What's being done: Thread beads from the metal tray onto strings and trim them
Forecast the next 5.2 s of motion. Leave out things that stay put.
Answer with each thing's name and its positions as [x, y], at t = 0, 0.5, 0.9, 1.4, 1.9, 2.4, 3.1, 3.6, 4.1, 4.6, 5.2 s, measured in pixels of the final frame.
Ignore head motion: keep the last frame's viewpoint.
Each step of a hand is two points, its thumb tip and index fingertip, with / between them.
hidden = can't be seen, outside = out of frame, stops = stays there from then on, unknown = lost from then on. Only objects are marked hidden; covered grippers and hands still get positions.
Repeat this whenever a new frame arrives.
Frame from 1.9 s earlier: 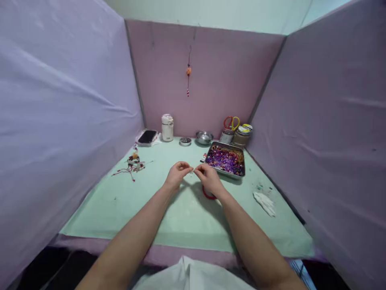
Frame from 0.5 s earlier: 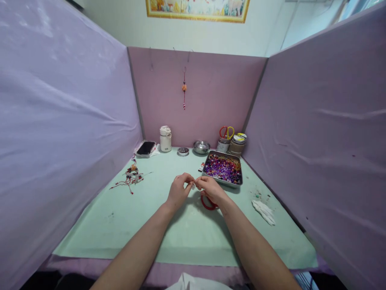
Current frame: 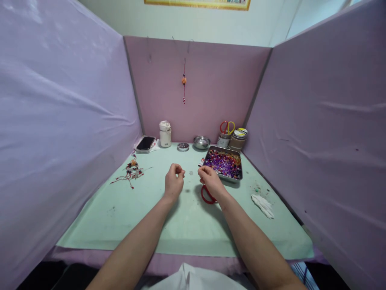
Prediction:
clear bead on fine thread: [191, 172] [195, 175] [194, 180] [194, 177] [194, 176] [194, 175] [192, 175] [190, 176] [191, 177] [193, 178] [188, 170]
left hand: [183, 171]/[181, 171] [189, 173]/[189, 176] [193, 175]/[192, 178] [193, 171]/[193, 175] [195, 175]/[195, 177] [193, 172]/[193, 173] [193, 174]/[189, 171] [191, 172]/[189, 172] [190, 172]/[189, 172] [192, 174]/[191, 173] [183, 169]/[181, 170]
right hand: [197, 170]/[200, 173] [199, 169]/[201, 170] [194, 173]/[198, 175] [198, 170]/[198, 173] [196, 172]/[195, 175] [196, 171]/[195, 175] [196, 172]/[193, 170] [191, 177]/[194, 174] [194, 172]/[193, 172] [192, 176]/[192, 177] [197, 170]/[199, 173]

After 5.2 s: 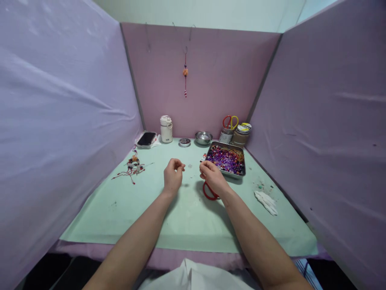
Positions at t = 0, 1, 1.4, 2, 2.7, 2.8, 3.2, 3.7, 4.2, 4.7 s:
red-handled scissors: [209, 191] [209, 191] [209, 191] [209, 191] [209, 191] [209, 191] [207, 184] [197, 169] [194, 175] [195, 175]
clear bead on fine thread: [190, 166] [196, 173] [196, 176] [200, 172] [192, 168] [189, 166] [185, 163] [180, 159] [182, 160] [184, 162]
left hand: [185, 165]/[183, 165] [195, 170]/[193, 174] [197, 173]/[195, 176] [201, 174]/[201, 171] [192, 165]/[190, 164] [189, 164]/[186, 163] [185, 162]/[182, 159] [179, 159]/[176, 156] [182, 161]/[180, 158] [184, 162]/[182, 160]
right hand: [199, 165]/[201, 168] [199, 166]/[203, 168] [197, 167]/[201, 169] [205, 162]/[208, 164] [208, 158]/[210, 161] [205, 165]/[210, 168] [210, 190]/[213, 188] [194, 179]/[197, 166] [191, 181]/[196, 172] [192, 179]/[197, 173]

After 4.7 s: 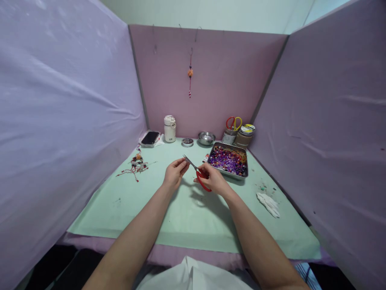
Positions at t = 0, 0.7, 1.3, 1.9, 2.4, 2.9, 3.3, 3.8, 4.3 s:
red-handled scissors: [198, 173] [203, 167] [201, 171] [201, 173] [201, 173] [201, 174] [204, 173] [206, 177] [207, 179]
right hand: [195, 179]/[200, 173] [196, 173]/[203, 167] [196, 178]/[200, 169] [197, 182]/[200, 172] [197, 179]/[201, 172] [197, 179]/[201, 174] [203, 176]/[205, 172] [211, 180]/[209, 177] [210, 180]/[211, 178]

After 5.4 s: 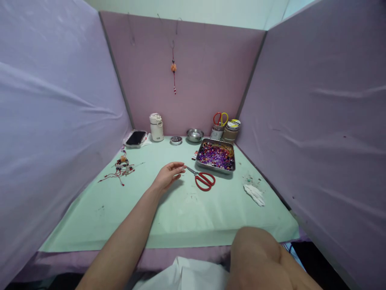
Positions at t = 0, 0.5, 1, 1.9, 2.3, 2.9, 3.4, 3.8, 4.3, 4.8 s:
left hand: [184, 167]/[183, 164] [187, 170]/[186, 167] [187, 181]/[190, 176] [188, 182]/[190, 177] [187, 175]/[188, 172] [185, 167]/[185, 169] stops

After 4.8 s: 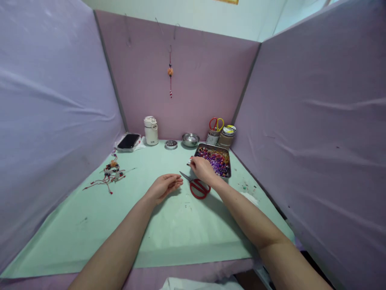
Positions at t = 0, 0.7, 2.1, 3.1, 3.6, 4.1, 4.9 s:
thin dark string: hidden hidden [162, 163] [162, 179] [162, 178] [165, 176] [175, 172]
left hand: [179, 176]/[180, 177] [175, 171]/[177, 173] [151, 164]/[152, 164] [161, 172]/[162, 174] [156, 182]/[159, 180] [163, 178]/[165, 181] [176, 174]/[177, 178]
right hand: [192, 164]/[191, 167] [180, 173]/[181, 175] [167, 159]/[168, 157] [170, 173]/[165, 170] [169, 179]/[163, 176] [168, 177]/[164, 173] [175, 171]/[174, 170]

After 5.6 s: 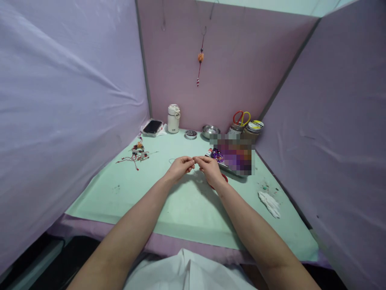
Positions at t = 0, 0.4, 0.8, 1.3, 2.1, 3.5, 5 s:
left hand: [197, 160]/[195, 164] [194, 158]/[193, 160] [195, 160]/[194, 164] [194, 159]/[194, 162] [185, 156]/[185, 158] [194, 160]/[194, 160] [193, 159]/[191, 163]
right hand: [195, 158]/[193, 158] [195, 159]/[194, 156] [196, 157]/[195, 157] [201, 154]/[201, 155] [229, 143]/[228, 147] [195, 161]/[196, 164] [199, 160]/[200, 164]

